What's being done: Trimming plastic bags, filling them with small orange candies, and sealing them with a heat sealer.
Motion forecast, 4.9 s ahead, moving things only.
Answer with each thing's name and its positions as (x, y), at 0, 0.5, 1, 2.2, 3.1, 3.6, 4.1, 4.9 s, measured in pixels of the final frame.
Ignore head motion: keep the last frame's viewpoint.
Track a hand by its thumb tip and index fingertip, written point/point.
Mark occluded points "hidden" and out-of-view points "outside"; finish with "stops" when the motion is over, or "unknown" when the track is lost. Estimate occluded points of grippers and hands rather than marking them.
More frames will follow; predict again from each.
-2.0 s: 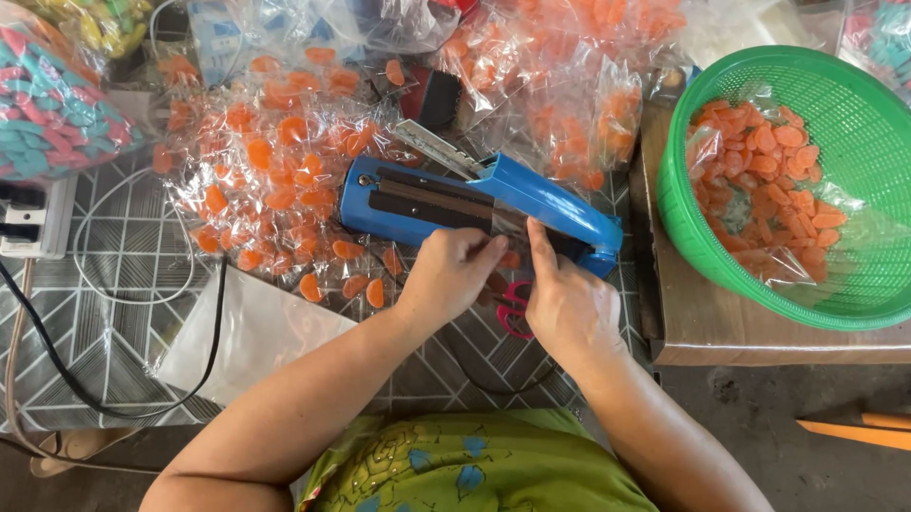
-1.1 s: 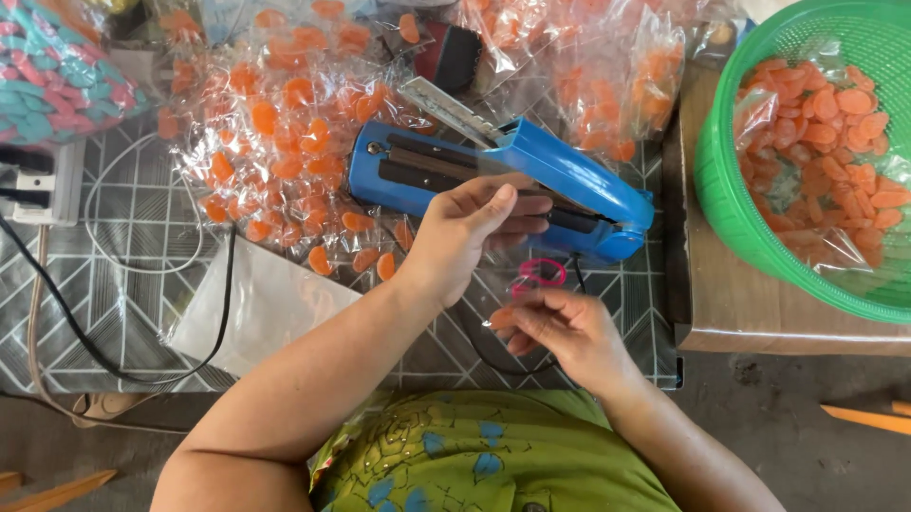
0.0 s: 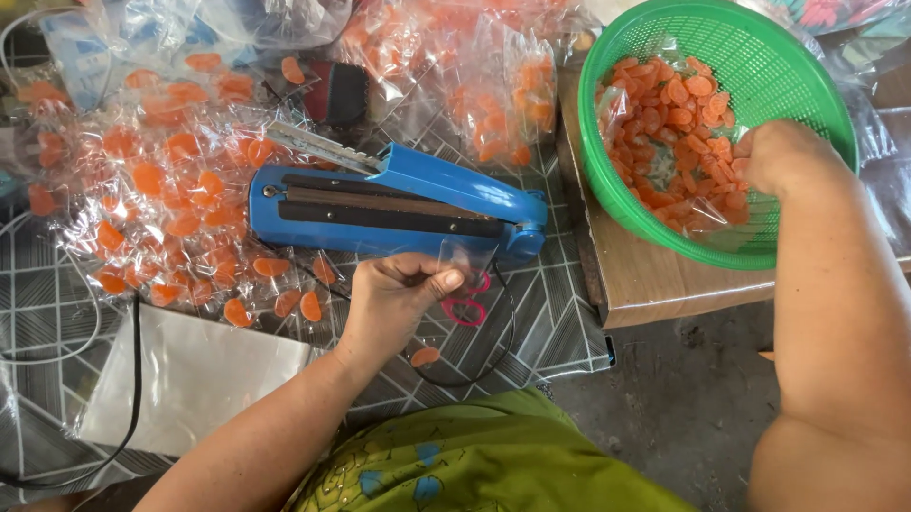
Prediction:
narrow clear plastic bag: (450, 287) (458, 291) (460, 291) (409, 321) (384, 260) (422, 240) stops
orange candy slice: hidden (661, 163) (485, 267) hidden (392, 291) (425, 234) stops
left hand: (459, 277)/(459, 271) (474, 284)/(473, 280) (481, 290)/(478, 285) (426, 359)/(438, 343) (391, 301)/(404, 298) (426, 233)/(428, 252) (432, 243)/(431, 268) (442, 261)/(446, 261)
right hand: (733, 171)/(742, 162) (670, 168)/(658, 153) (500, 263)/(486, 262) (407, 287)/(418, 294) (433, 108)/(423, 90) (373, 131)/(366, 70) (352, 148)/(367, 92) (356, 152)/(381, 106)

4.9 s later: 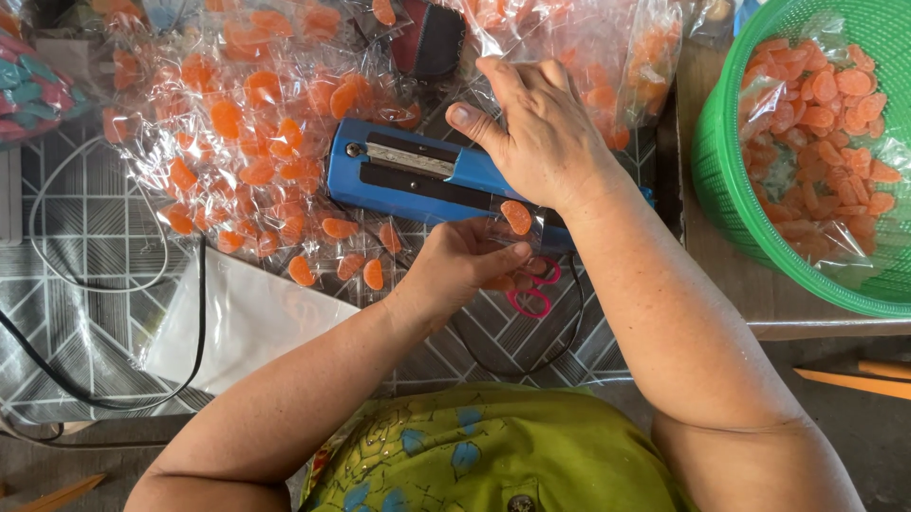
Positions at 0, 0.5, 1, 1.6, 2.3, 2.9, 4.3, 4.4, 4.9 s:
orange candy slice: (517, 216) (516, 217) (517, 216) (517, 214) (518, 214) (512, 212) (507, 231) stops
left hand: (529, 247)/(528, 245) (525, 237)/(531, 247) (525, 236)/(528, 248) (520, 230)/(528, 242) (522, 228)/(531, 237) (528, 229)/(526, 235) (507, 246)/(513, 254) (511, 251)/(511, 248) (514, 252)/(515, 243)
right hand: (456, 114)/(485, 61) (459, 113)/(483, 68) (458, 114)/(484, 72) (477, 94)/(489, 64) (562, 258)/(546, 200) (546, 227)/(511, 177) (470, 111)/(496, 72) stops

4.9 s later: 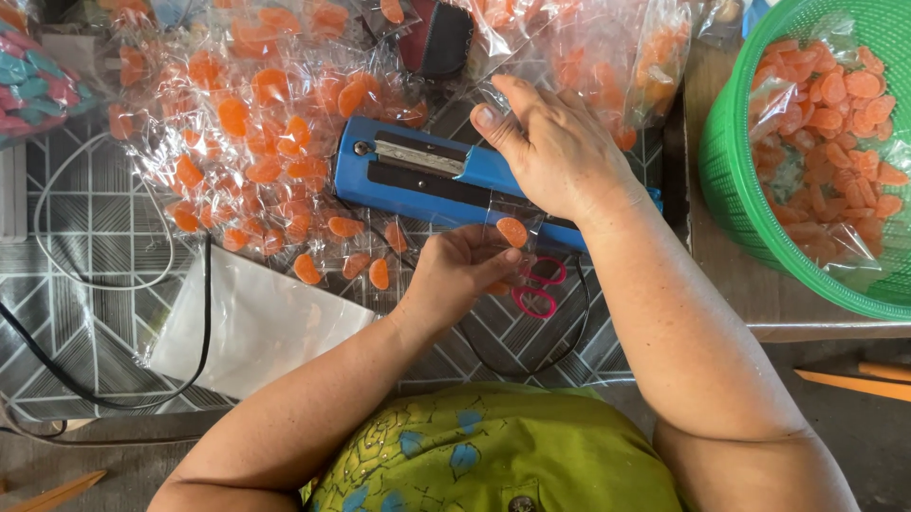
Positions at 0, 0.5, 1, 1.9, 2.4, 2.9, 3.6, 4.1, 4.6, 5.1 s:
blue heat sealer: (484, 181) (485, 180) (483, 182) (508, 206) (494, 188) (489, 182) (487, 183) (486, 182) (486, 182) (489, 201)
left hand: (520, 252)/(521, 244) (520, 252)/(519, 250) (517, 254)/(519, 253) (522, 239)/(517, 249) (527, 233)/(531, 238) stops
right hand: (481, 108)/(499, 76) (481, 113)/(498, 82) (478, 122)/(503, 76) (605, 231)/(619, 191) (511, 106)/(507, 58) (481, 116)/(499, 75) (481, 113)/(493, 86) (480, 115)/(492, 87) (481, 117)/(490, 92) (541, 107)/(533, 66)

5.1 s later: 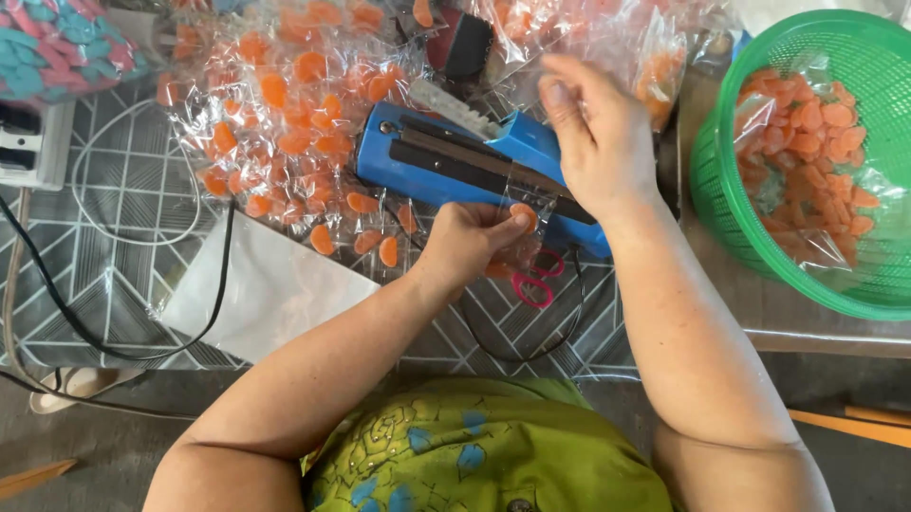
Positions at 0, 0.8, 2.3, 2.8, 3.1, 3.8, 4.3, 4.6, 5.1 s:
narrow clear plastic bag: (527, 213) (515, 208) (504, 242) (500, 275) (517, 275) (516, 260) (549, 251) (545, 266) (541, 256)
orange candy slice: (522, 216) (515, 212) (503, 273) (491, 292) (508, 290) (503, 290) hidden hidden hidden
orange candy slice: hidden hidden hidden hidden hidden hidden (738, 156) (567, 241) (561, 237)
left hand: (530, 217)/(533, 229) (527, 222)/(524, 231) (507, 179)/(520, 182) (536, 236)/(531, 234) (549, 250)/(550, 244) (540, 244)/(534, 202) (550, 258)/(541, 198) (550, 264)/(541, 203) (547, 255)/(530, 194)
right hand: (550, 87)/(544, 59) (529, 215)/(514, 166) (501, 285)/(495, 281) (592, 284)/(591, 254) (812, 169)/(811, 156) (806, 182)/(771, 137) (740, 166)/(749, 148) (576, 241)/(562, 233) (569, 233)/(565, 233)

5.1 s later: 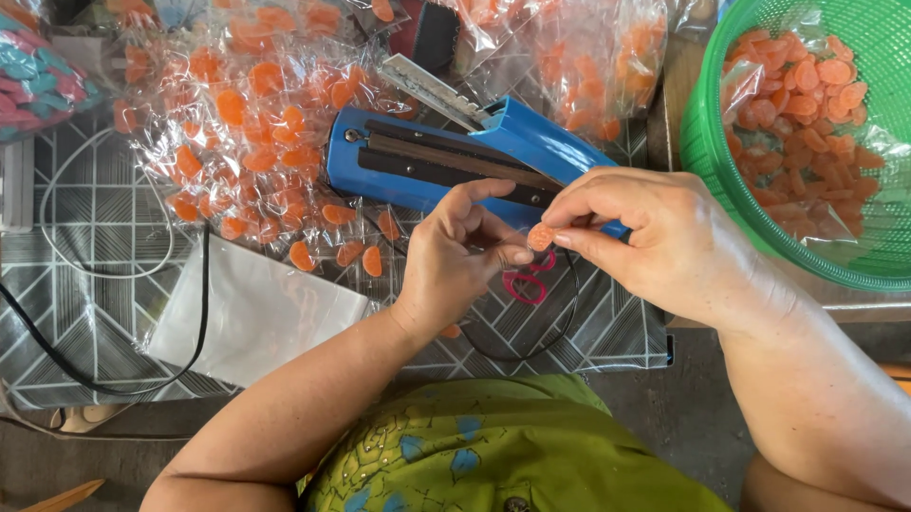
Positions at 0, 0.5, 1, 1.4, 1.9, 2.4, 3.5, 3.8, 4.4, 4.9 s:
narrow clear plastic bag: (524, 256) (522, 253) (508, 239) (503, 252) (480, 256) (489, 215) (489, 220) stops
orange candy slice: (539, 238) (537, 235) (525, 219) (520, 251) (483, 242) (492, 220) (490, 210) stops
left hand: (532, 252)/(509, 190) (529, 255)/(509, 192) (515, 243)/(496, 168) (510, 287)/(514, 229) (485, 236)/(494, 231) (475, 194)/(489, 213) (488, 223)/(496, 230) (487, 223)/(493, 229) (493, 242)/(499, 239) (498, 240)/(504, 242)
right hand: (548, 233)/(543, 233) (546, 234)/(539, 231) (534, 227)/(520, 196) (540, 234)/(527, 230) (556, 210)/(562, 197) (515, 215)/(516, 205) (505, 74)/outside (437, 96)/(450, 41) (424, 93)/(446, 96) (425, 93)/(444, 106)

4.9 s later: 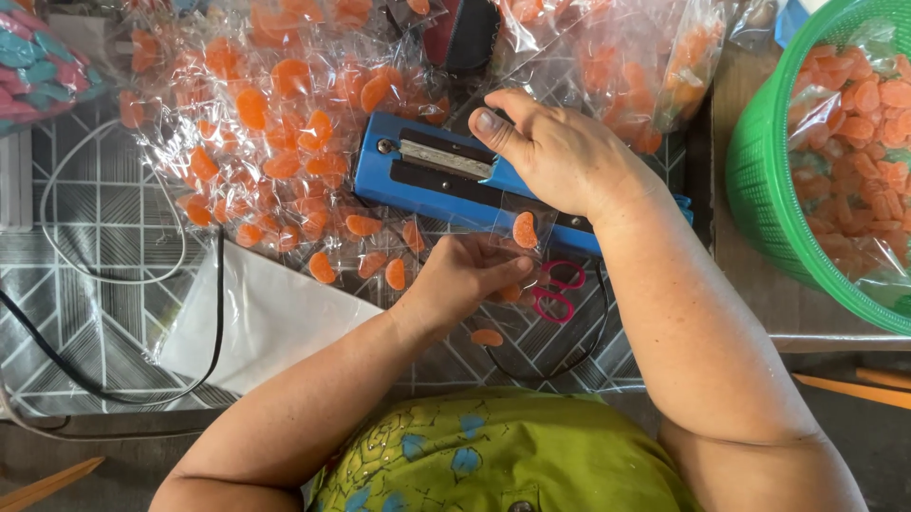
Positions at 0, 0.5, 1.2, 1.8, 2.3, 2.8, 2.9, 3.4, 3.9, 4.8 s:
blue heat sealer: (504, 181) (504, 183) (505, 186) (523, 181) stops
narrow clear plastic bag: (518, 242) (519, 239) (520, 240) (520, 240) (518, 236) (522, 239) (526, 235) (518, 274) (520, 281) (535, 296)
pink-handled scissors: (552, 290) (552, 290) (552, 290) (552, 290) (552, 290) (552, 290) (552, 290) (545, 285) (542, 300) (574, 351)
orange candy slice: (507, 293) (505, 288) (509, 286) (501, 291) (504, 286) (508, 295) (512, 299) (495, 335) (481, 345) (487, 341)
orange candy slice: (525, 229) (523, 230) (526, 232) (523, 230) (522, 227) (525, 232) (530, 232) (520, 263) (516, 287) (534, 299)
left hand: (531, 263)/(536, 263) (536, 252)/(537, 252) (534, 253)/(535, 253) (528, 247)/(532, 261) (528, 247)/(528, 250) (539, 257)/(539, 252) (534, 265)/(536, 253) (511, 293)/(492, 182) (506, 315)/(528, 298) (496, 343)/(553, 283)
right hand: (475, 113)/(483, 118) (482, 100)/(483, 104) (484, 101)/(490, 104) (619, 137)/(634, 92) (545, 247)/(530, 183) (569, 254)/(563, 188) (568, 258)/(562, 189) (560, 302)/(555, 279) (549, 316)/(549, 283) (581, 407)/(561, 343)

